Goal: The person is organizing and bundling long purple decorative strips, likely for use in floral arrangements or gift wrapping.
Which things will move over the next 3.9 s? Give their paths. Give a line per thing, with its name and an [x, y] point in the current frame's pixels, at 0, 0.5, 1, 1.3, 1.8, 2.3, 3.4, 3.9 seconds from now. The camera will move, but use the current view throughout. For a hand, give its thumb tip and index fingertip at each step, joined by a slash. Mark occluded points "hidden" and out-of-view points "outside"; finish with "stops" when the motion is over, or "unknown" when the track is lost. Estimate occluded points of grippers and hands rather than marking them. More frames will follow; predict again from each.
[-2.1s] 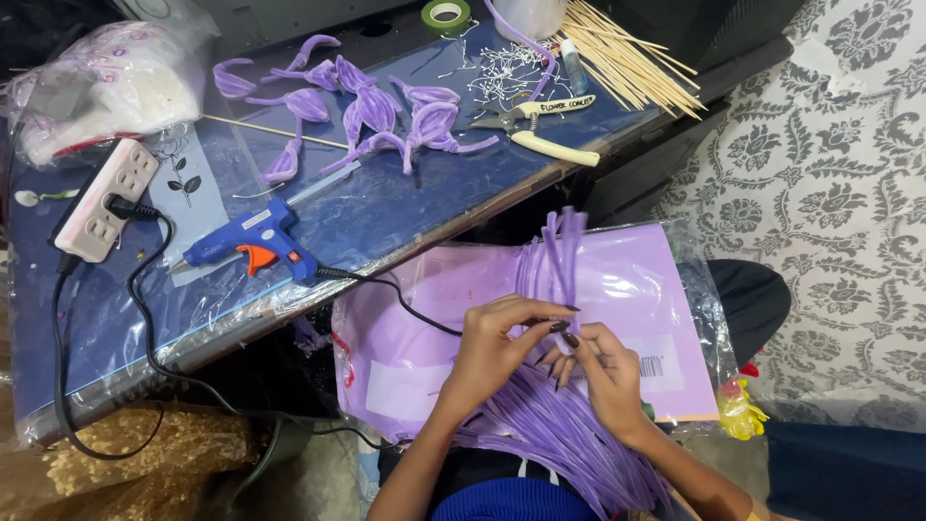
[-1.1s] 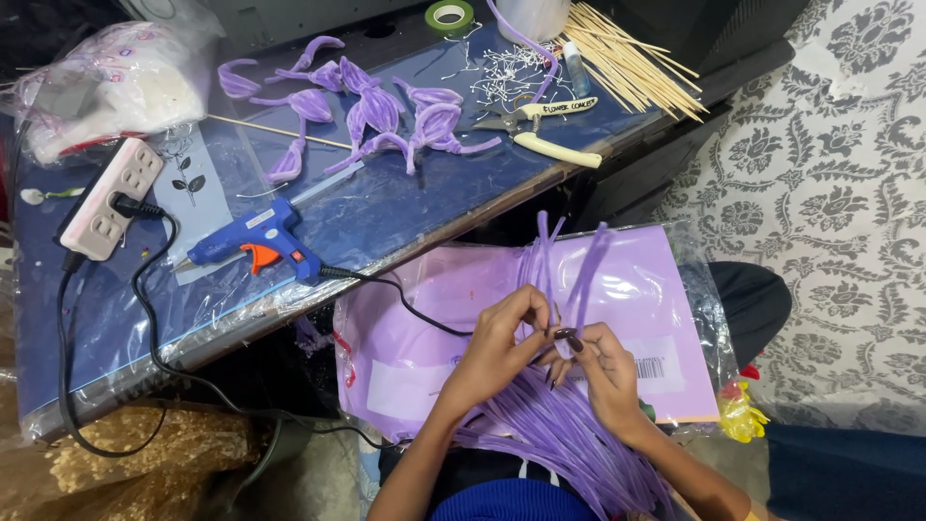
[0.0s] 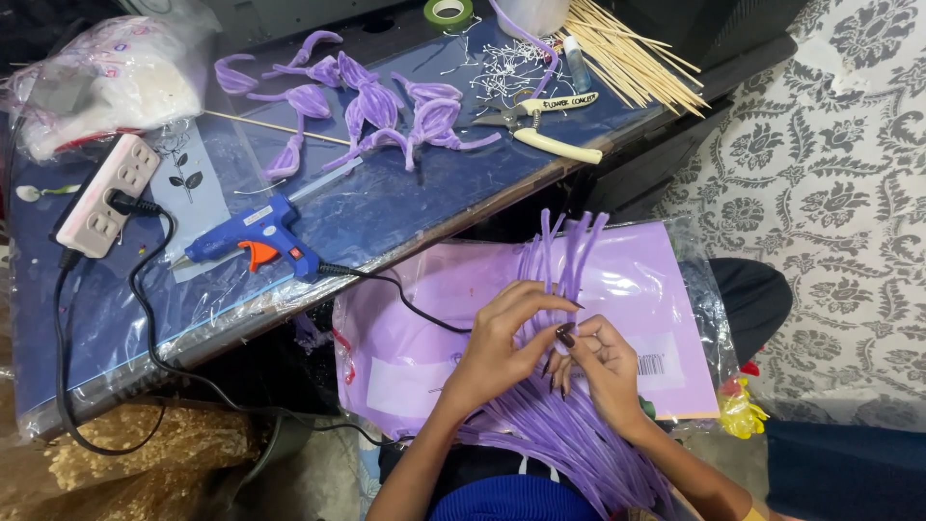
small bunch of purple pipe cleaners: [561, 298] [556, 301] [554, 326] [558, 319] [567, 322] [563, 317] [547, 326] [547, 329]
left hand: [560, 325]/[572, 308] [550, 321]/[570, 303] [556, 324]/[567, 317] [561, 332]/[576, 327] [569, 335]/[582, 330] [563, 327]/[523, 262] [556, 314]/[550, 299] [542, 307]/[474, 254]
right hand: [569, 340]/[566, 346] [559, 344]/[546, 345] [558, 353]/[554, 368] [559, 351]/[544, 367] [551, 356]/[539, 375] [564, 337]/[552, 352] [550, 356]/[535, 369] [555, 360]/[533, 362]

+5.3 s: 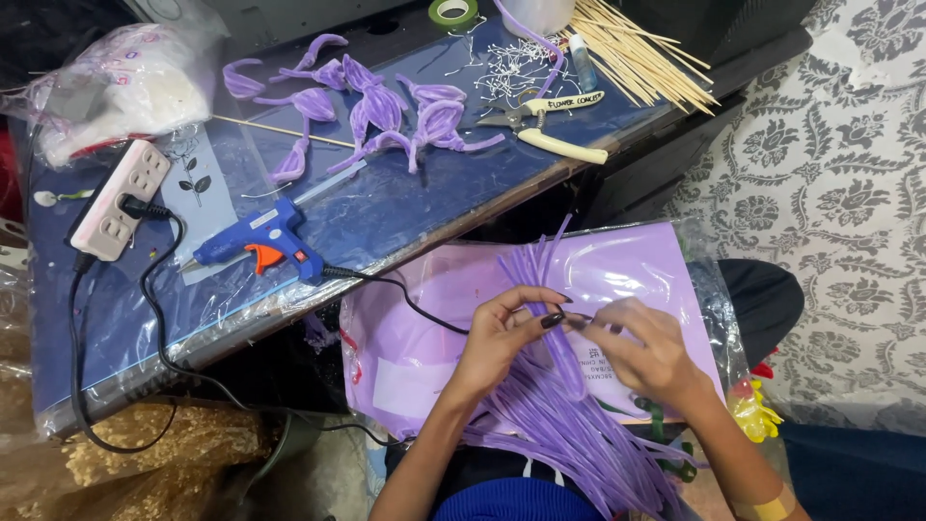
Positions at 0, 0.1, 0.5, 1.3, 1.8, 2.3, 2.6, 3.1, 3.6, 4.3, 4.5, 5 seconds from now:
small bunch of purple pipe cleaners: [553, 330] [554, 330] [552, 341] [554, 354] [560, 360] [575, 347] [580, 335] [579, 326] [573, 331] [574, 329] [573, 334] [555, 336]
left hand: [557, 322]/[558, 295] [557, 322]/[561, 299] [564, 329]/[578, 304] [555, 334]/[582, 319] [562, 337]/[586, 322] [552, 327]/[571, 318] [554, 338]/[569, 334] [552, 339]/[574, 348] [552, 355]/[589, 352] [558, 349]/[588, 328] [558, 359]/[591, 337] [545, 337]/[570, 326]
right hand: [602, 341]/[580, 333] [583, 358]/[564, 353] [563, 379]/[544, 372] [558, 391]/[551, 381] [561, 376]/[555, 374] [567, 360]/[567, 358] [571, 356]/[565, 344] [577, 347]/[568, 344] [568, 356]/[567, 357] [578, 344]/[569, 344] [575, 347]/[568, 340] [559, 366]/[568, 326]

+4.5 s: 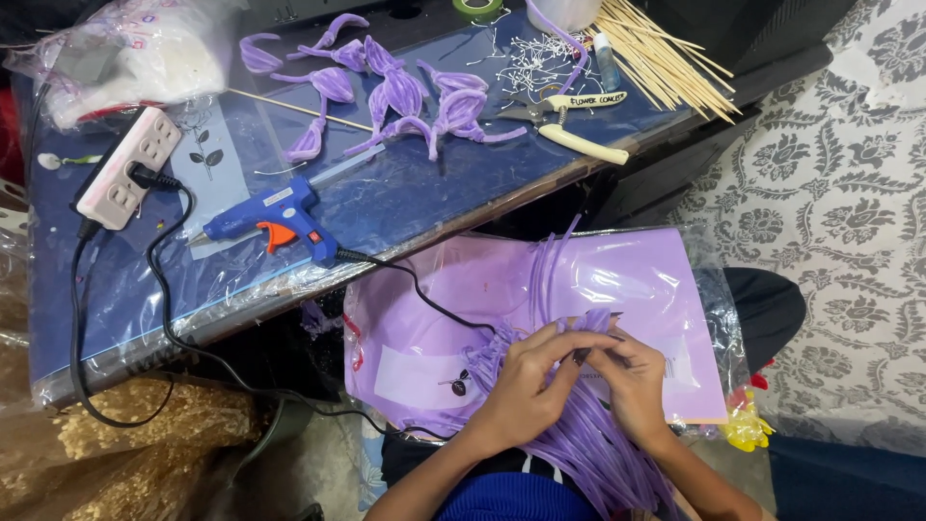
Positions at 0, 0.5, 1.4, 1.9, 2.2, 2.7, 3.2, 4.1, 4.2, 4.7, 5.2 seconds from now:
small bunch of purple pipe cleaners: [589, 333] [572, 334] [582, 353] [596, 384] [602, 399] [585, 381] [585, 377] [572, 323] [571, 327] [571, 328] [501, 287]
left hand: [575, 357]/[612, 337] [566, 334]/[590, 325] [579, 371]/[600, 372] [587, 398]/[614, 407] [587, 410]/[622, 426] [532, 391]/[601, 389] [541, 385]/[607, 386] [569, 321]/[594, 312] [563, 327]/[592, 317] [567, 337]/[599, 329] [503, 282]/[521, 266]
right hand: [587, 347]/[580, 339] [573, 364]/[583, 325] [627, 366]/[600, 338] [599, 353]/[587, 354] [593, 371]/[577, 339] [593, 351]/[597, 348] [600, 347]/[610, 356] [570, 349]/[559, 338] [566, 355]/[559, 348] [555, 369]/[551, 359] [551, 355]/[566, 342]

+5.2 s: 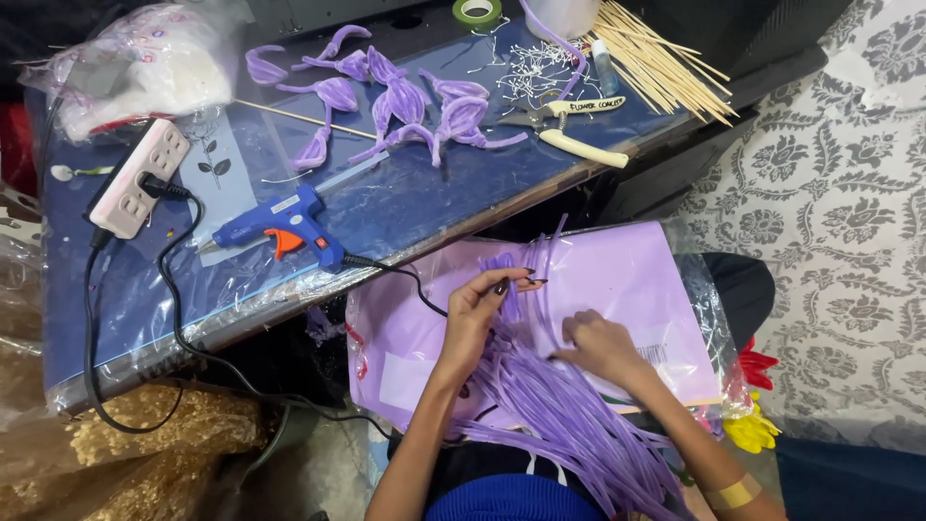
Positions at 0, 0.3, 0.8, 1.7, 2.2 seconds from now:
small bunch of purple pipe cleaners: [503, 289] [507, 293] [534, 306] [473, 293] [467, 305]
single long purple pipe cleaner: [548, 311] [572, 319] [548, 288] stops
left hand: [506, 285]/[523, 268] [514, 288]/[533, 281] [532, 298]/[553, 296] [469, 272]/[480, 279] [463, 293]/[475, 299]
right hand: [554, 357]/[569, 344] [581, 346]/[579, 344] [585, 390]/[568, 381] [661, 281]/[690, 243] [694, 293]/[719, 250]

